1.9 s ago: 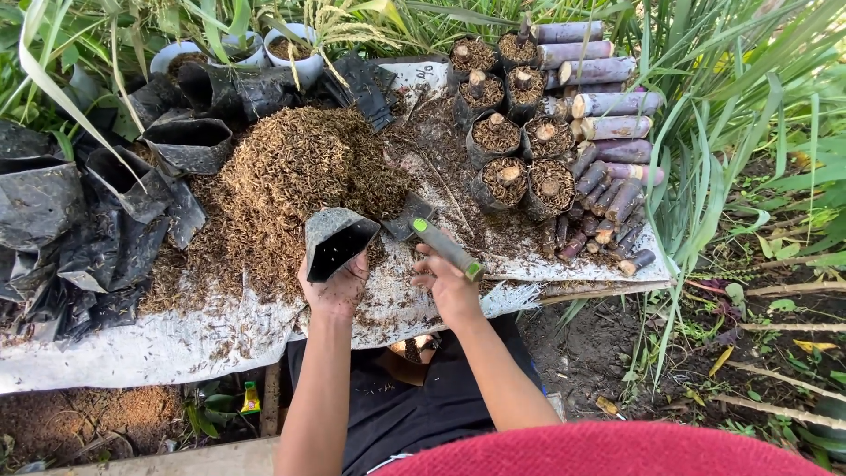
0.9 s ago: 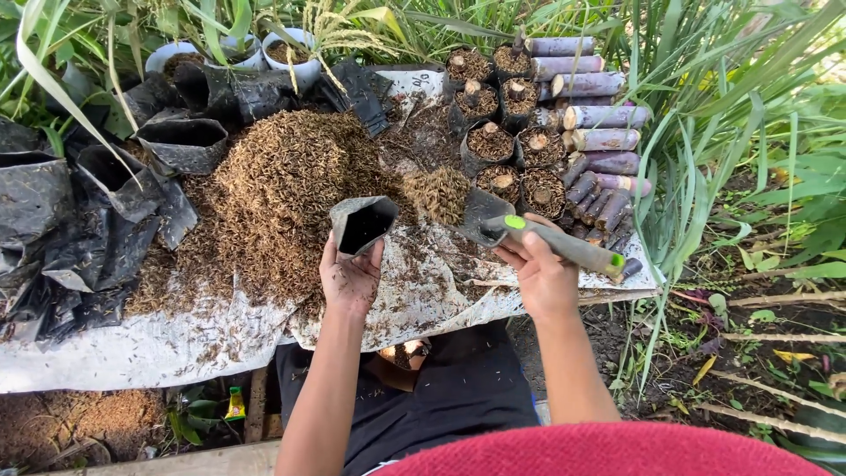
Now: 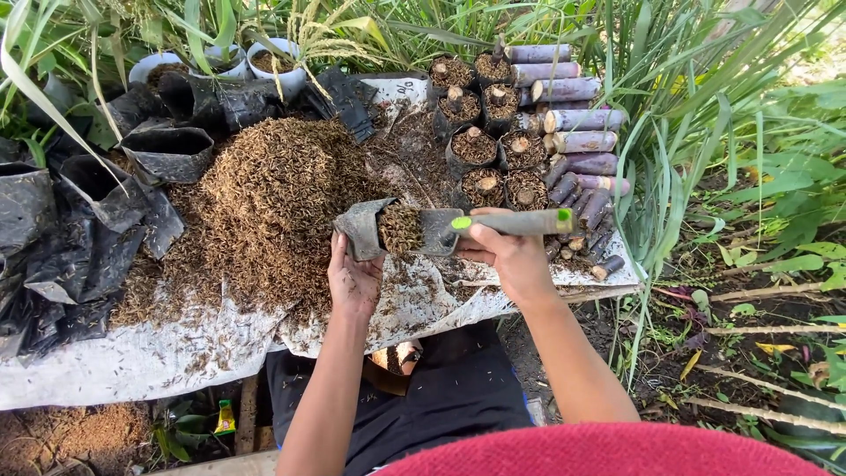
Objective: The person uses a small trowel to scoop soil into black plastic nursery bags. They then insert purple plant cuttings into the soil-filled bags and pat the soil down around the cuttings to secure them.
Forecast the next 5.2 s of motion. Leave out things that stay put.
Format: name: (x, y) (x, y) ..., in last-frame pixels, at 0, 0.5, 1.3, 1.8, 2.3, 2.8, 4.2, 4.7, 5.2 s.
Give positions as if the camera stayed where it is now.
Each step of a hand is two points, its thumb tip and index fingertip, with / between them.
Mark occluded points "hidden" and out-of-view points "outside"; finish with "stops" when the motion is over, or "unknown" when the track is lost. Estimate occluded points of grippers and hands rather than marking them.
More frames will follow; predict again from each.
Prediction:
small trowel with green-marked handle: (461, 223) (421, 213) (422, 218) (438, 193) (439, 190) (431, 192) (423, 196) (429, 198) (426, 204)
black plastic nursery bag: (364, 227) (379, 230) (386, 229) (411, 218) (417, 213) (416, 216) (414, 227) stops
left hand: (341, 238)/(340, 231) (359, 243)/(358, 234) (358, 238)/(378, 234) (393, 223)/(411, 234) (402, 221)/(393, 219) (439, 243)/(404, 220) (422, 255)/(397, 215) stops
right hand: (473, 228)/(471, 211) (428, 220)/(430, 208) (432, 235)/(426, 214) (447, 202)/(443, 185) (448, 197)/(437, 178) (437, 203)/(429, 185) (421, 201)/(427, 183) (431, 201)/(430, 178) (424, 213)/(422, 187)

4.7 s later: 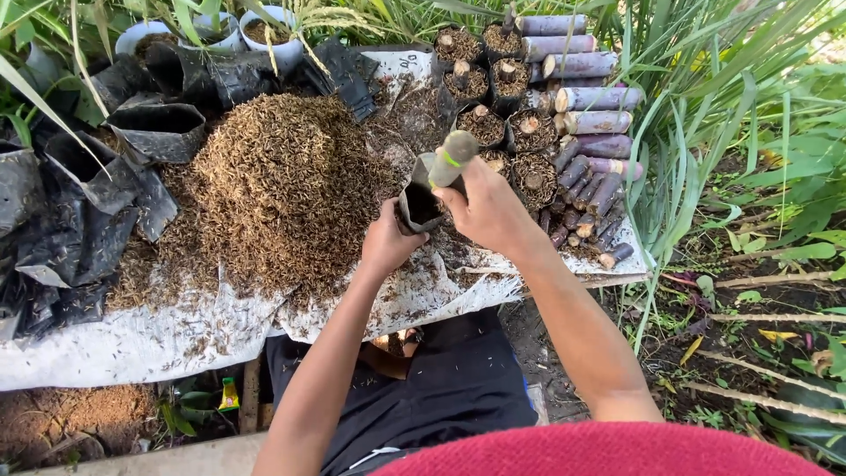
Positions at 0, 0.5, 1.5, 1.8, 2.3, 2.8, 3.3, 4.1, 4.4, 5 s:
small trowel with green-marked handle: (434, 181) (430, 187) (433, 186) (441, 183) (447, 176) (445, 182) (438, 191) (440, 197) stops
right hand: (435, 184)/(434, 160) (428, 197)/(426, 170) (432, 189)/(432, 163) (446, 189)/(440, 159) (430, 172)/(444, 158) (437, 187)/(446, 184) (432, 193)/(451, 202) (441, 197)/(443, 197) stops

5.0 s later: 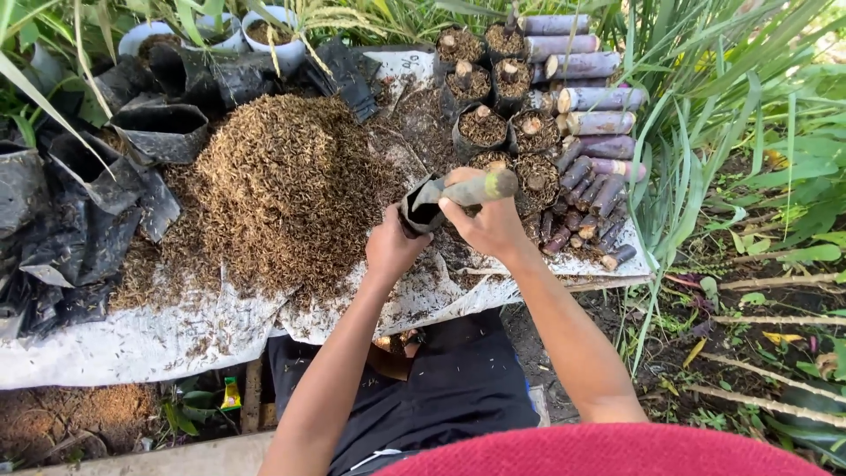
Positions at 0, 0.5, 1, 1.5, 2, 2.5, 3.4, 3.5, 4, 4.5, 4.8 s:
small trowel with green-marked handle: (444, 197) (434, 196) (438, 196) (436, 191) (435, 191) (437, 194) (488, 210) (503, 214) (541, 224) (540, 233) (543, 239)
left hand: (429, 236)/(403, 210) (430, 238)/(402, 211) (425, 236)/(400, 209) (423, 238)/(400, 210) (424, 237)/(400, 209) (423, 236)/(400, 208) (425, 239)/(401, 209) (427, 237)/(401, 209) (441, 233)/(393, 196) (431, 210)/(395, 195) (423, 209)/(405, 198)
right hand: (438, 195)/(443, 196) (423, 197)/(431, 178) (430, 196)/(439, 180) (426, 191)/(439, 175) (422, 191)/(431, 176) (425, 194)/(436, 178) (466, 209)/(465, 214) (482, 205)/(480, 206) (538, 213)/(550, 197) (537, 220)/(548, 209) (542, 229)/(552, 214)

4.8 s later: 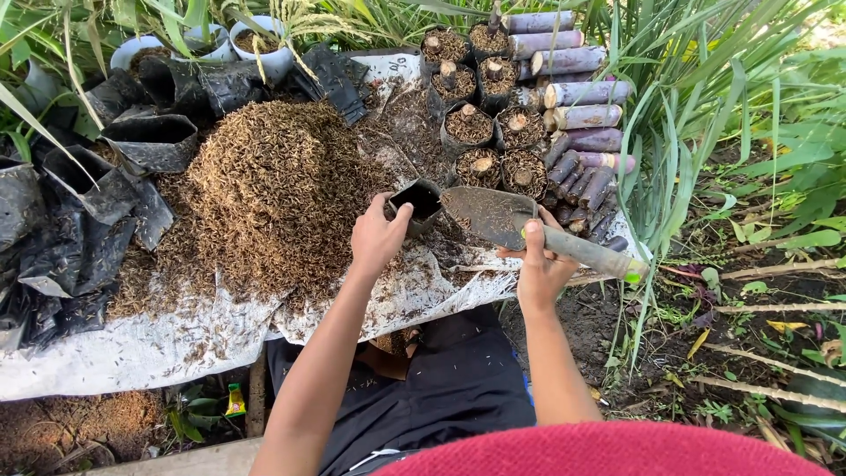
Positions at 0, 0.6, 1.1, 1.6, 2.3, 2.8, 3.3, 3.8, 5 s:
small trowel with green-marked handle: (531, 233) (541, 263) (512, 264) (467, 247) (426, 202) (401, 194) (430, 192) (497, 197) (392, 206)
black plastic nursery bag: (416, 205) (415, 213) (395, 189) (334, 175) (310, 194) (314, 204) (335, 218) (373, 225) (374, 219)
left hand: (413, 208)/(396, 198) (395, 202)/(398, 201) (373, 183)/(376, 182) (294, 170)/(316, 183) (271, 190)/(295, 211) (273, 197)/(297, 219) (301, 214)/(324, 231) (349, 216)/(362, 224) (363, 214)/(370, 242)
right hand: (529, 222)/(540, 207) (541, 259)/(550, 245) (508, 269)/(510, 265) (455, 249)/(468, 248) (419, 206)/(435, 202) (397, 197)/(412, 194) (426, 193)/(430, 195) (493, 203)/(492, 202) (390, 217)/(401, 216)

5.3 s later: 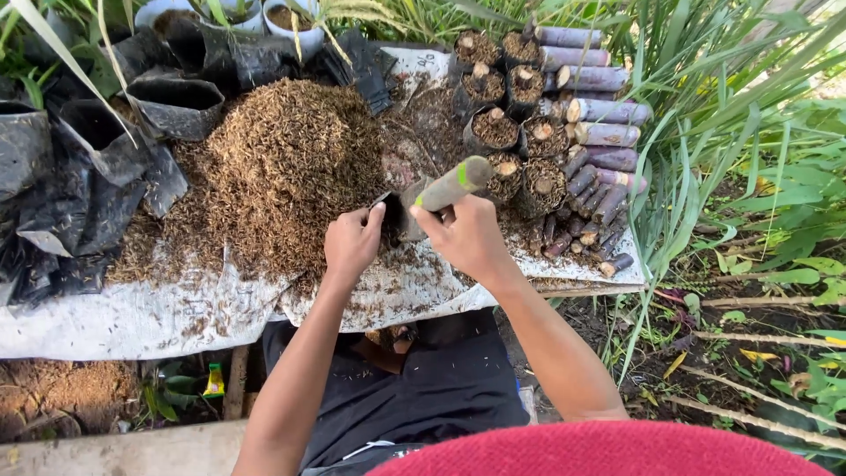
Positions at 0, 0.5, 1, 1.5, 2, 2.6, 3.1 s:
small trowel with green-marked handle: (420, 201) (416, 205) (408, 218) (418, 220) (421, 213) (419, 226) (422, 223)
right hand: (414, 207)/(427, 218) (409, 209)/(427, 223) (406, 225)/(406, 216) (424, 229)/(416, 214) (418, 219)/(418, 214) (429, 234)/(414, 225) (428, 235)/(420, 216)

